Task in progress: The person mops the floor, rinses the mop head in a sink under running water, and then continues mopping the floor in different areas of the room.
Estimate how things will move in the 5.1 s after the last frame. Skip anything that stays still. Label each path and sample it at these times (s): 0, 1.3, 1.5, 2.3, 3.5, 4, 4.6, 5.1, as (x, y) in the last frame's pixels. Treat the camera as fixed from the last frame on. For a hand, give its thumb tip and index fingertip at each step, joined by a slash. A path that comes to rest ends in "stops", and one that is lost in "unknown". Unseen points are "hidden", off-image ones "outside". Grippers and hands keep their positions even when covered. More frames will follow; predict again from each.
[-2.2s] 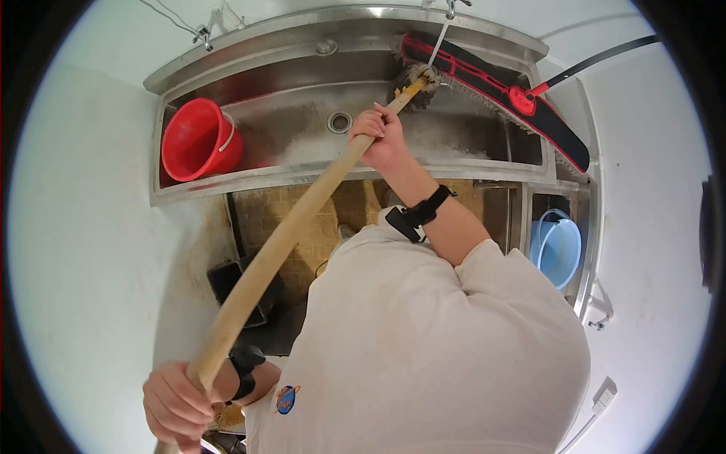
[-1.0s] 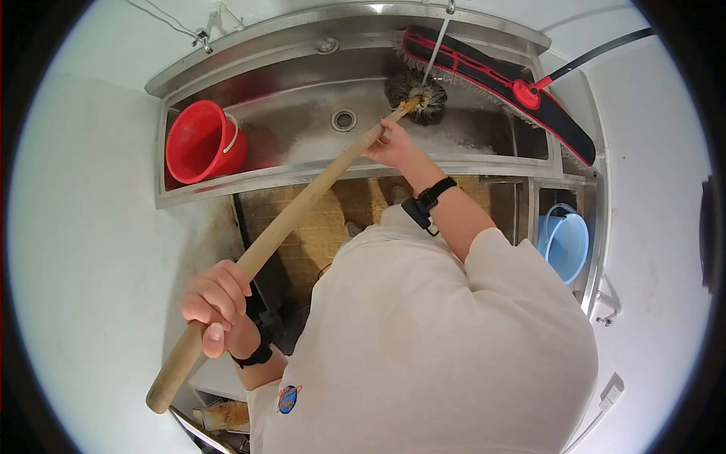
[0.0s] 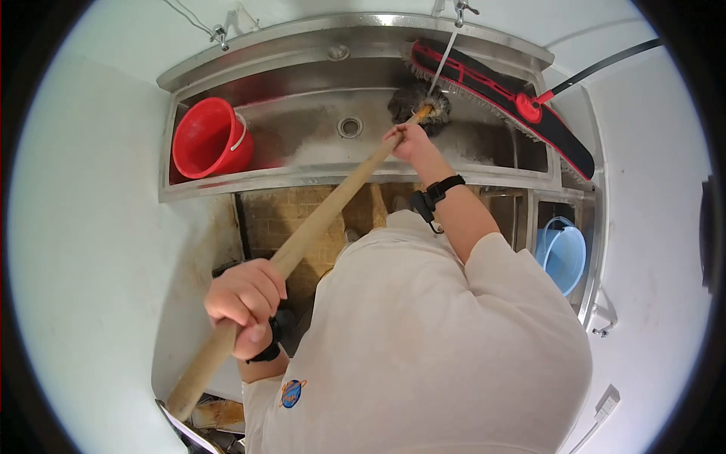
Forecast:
wooden-handled string mop: (348, 187) (339, 166) (345, 182) (309, 177) (322, 197) (331, 199) (330, 204) (336, 182)
left hand: (261, 331)/(242, 323) (186, 450)/(174, 422) (200, 370)/(203, 351) (161, 417)/(161, 392) (188, 390)/(190, 376) (192, 391)/(191, 375) (213, 373)/(204, 350) (177, 371)/(182, 353)
right hand: (397, 124)/(397, 129) (389, 109)/(398, 124) (396, 126)/(400, 134) (384, 113)/(387, 118) (388, 130)/(394, 139) (389, 140)/(398, 149) (389, 139)/(389, 144) (386, 131)/(390, 139)

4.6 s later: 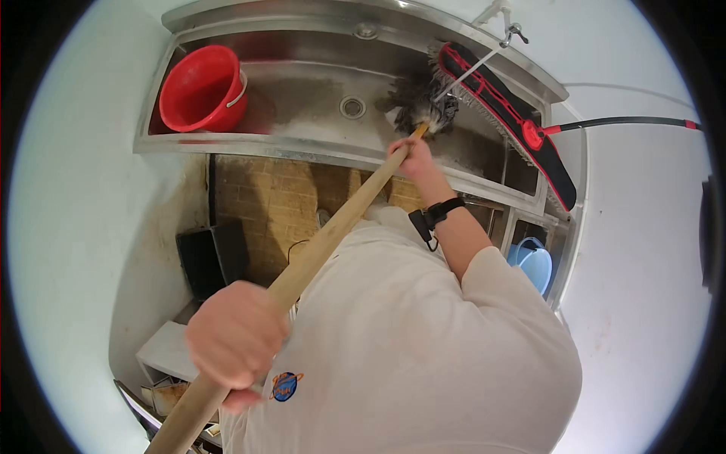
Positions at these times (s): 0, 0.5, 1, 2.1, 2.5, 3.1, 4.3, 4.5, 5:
wooden-handled string mop: (363, 197) (385, 177) (432, 168) (439, 159) (395, 186) (427, 183) (396, 188) (392, 178) (371, 173)
left hand: (257, 409)/(236, 378) (234, 430)/(224, 397) outside outside (331, 405)/(314, 382) outside outside outside/(229, 431) (212, 354)/(212, 336)
right hand: (408, 135)/(407, 139) (410, 127)/(412, 136) (444, 118)/(441, 132) (450, 110)/(445, 123) (408, 141)/(406, 146) (451, 104)/(449, 121) (443, 117)/(440, 117) (439, 120)/(437, 121) (414, 129)/(416, 139)

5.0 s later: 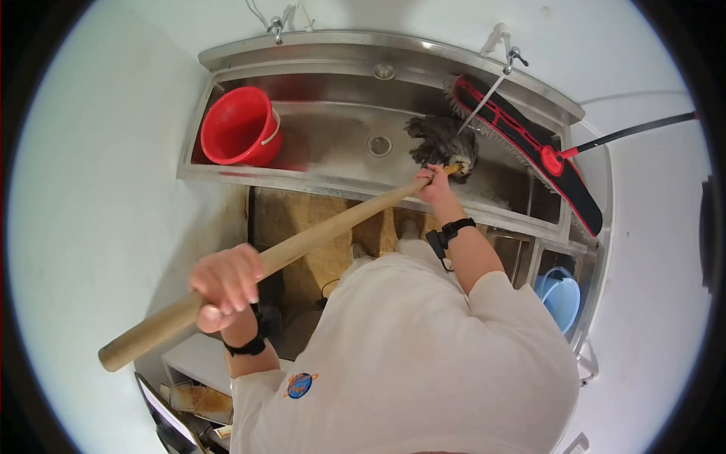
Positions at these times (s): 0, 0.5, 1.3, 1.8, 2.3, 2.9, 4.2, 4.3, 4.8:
wooden-handled string mop: (374, 205) (367, 191) (419, 190) (396, 207) (417, 188) (428, 164) (435, 109) (430, 105) (496, 110)
metal faucet handle: (517, 54) (517, 54) (517, 54) (517, 54) (517, 54) (517, 54) (510, 64) (491, 63) (491, 63)
left hand: (215, 320)/(220, 313) (166, 330)/(179, 327) (226, 441)/(212, 414) (278, 363)/(263, 346) (293, 344)/(279, 325) (388, 170)/(382, 174) (442, 101)/(439, 103) (447, 108)/(446, 108) (506, 135)/(494, 136)
right hand: (429, 164)/(431, 173) (436, 147)/(436, 158) (452, 138)/(451, 153) (420, 168)/(421, 172) (438, 147)/(437, 160) (435, 155)/(428, 160) (502, 78)/(519, 72) (506, 101)/(528, 94) (413, 365)/(418, 362)

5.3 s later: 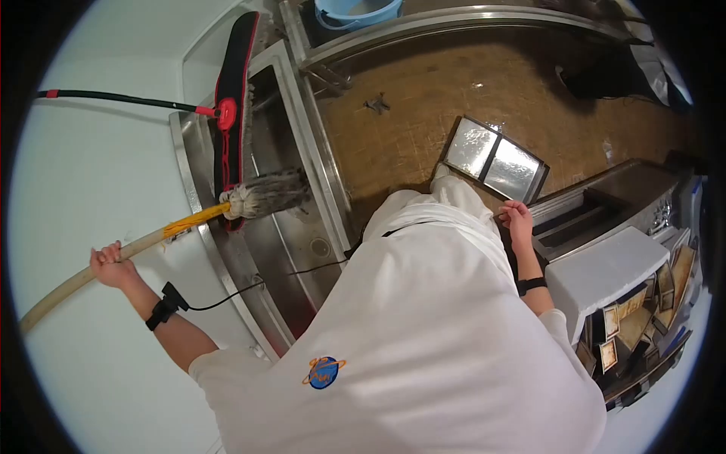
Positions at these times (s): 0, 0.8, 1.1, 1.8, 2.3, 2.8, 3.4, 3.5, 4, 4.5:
wooden-handled string mop: (108, 264) (74, 190) hidden outside outside outside (598, 2) (603, 7) (632, 60) (679, 119)
left hand: (93, 248)/(103, 263) (46, 170)/(53, 195) unknown
right hand: (510, 208)/(507, 204) (524, 251)/(522, 246) (534, 262)/(534, 256) (523, 302)/(523, 296) (491, 301)/(492, 295) (452, 253)/(453, 247) (444, 213)/(444, 206) (453, 210)/(453, 202) (552, 183)/(551, 179) (593, 202)/(593, 199)

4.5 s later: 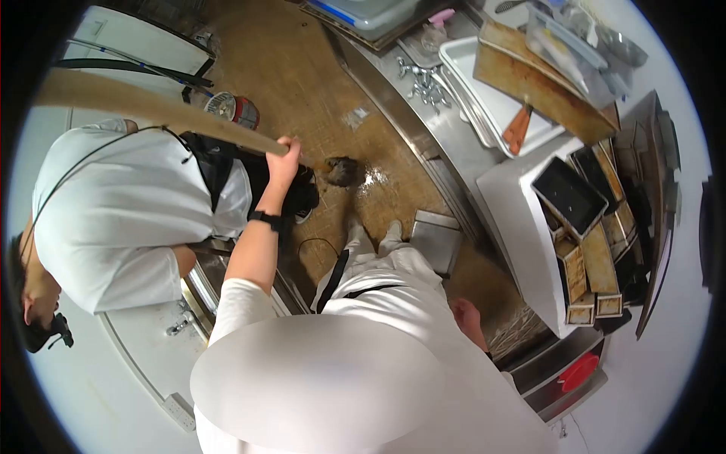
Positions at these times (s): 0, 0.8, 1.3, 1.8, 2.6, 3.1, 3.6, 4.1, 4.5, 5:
wooden-handled string mop: (278, 149) (222, 7) (171, 7) (160, 1) outside outside outside outside outside outside
left hand: (296, 140)/(297, 151) outside/(233, 3) (177, 1)/(179, 3) outside outside outside outside outside outside outside
right hand: (462, 303)/(459, 300) (413, 199)/(411, 195) (335, 84)/(334, 85) (279, 7)/(277, 9) outside outside outside outside outside outside

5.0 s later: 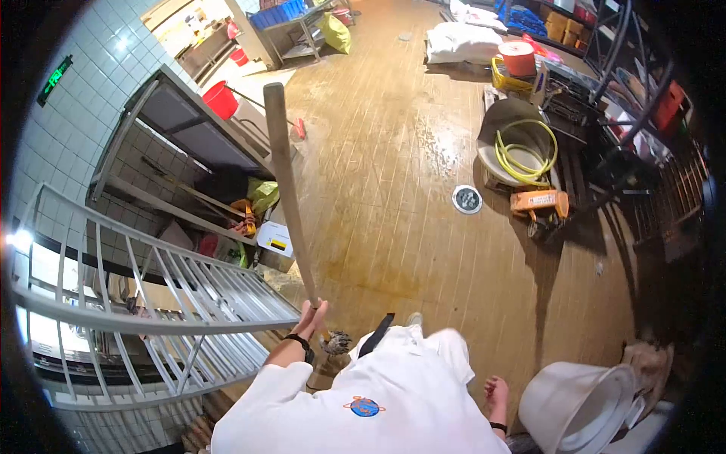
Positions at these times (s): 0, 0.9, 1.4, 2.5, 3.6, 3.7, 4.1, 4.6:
wooden-handled string mop: (313, 300) (311, 135) (297, 86) (259, 59) (213, 70) (208, 75) (187, 89) (165, 106)
left hand: (325, 305)/(321, 312) (321, 132)/(323, 137) (304, 84)/(305, 87) (263, 58)/(264, 58) (215, 70)/(217, 69) (209, 74)/(212, 73) (188, 89)/(190, 89) (163, 108)/(166, 107)
right hand: (497, 381)/(494, 377) (467, 83)/(463, 83) (426, 58)/(424, 60) (333, 28)/(333, 32) (234, 42)/(232, 44) (231, 45)/(230, 46) (219, 55)/(218, 56) (196, 76)/(196, 77)

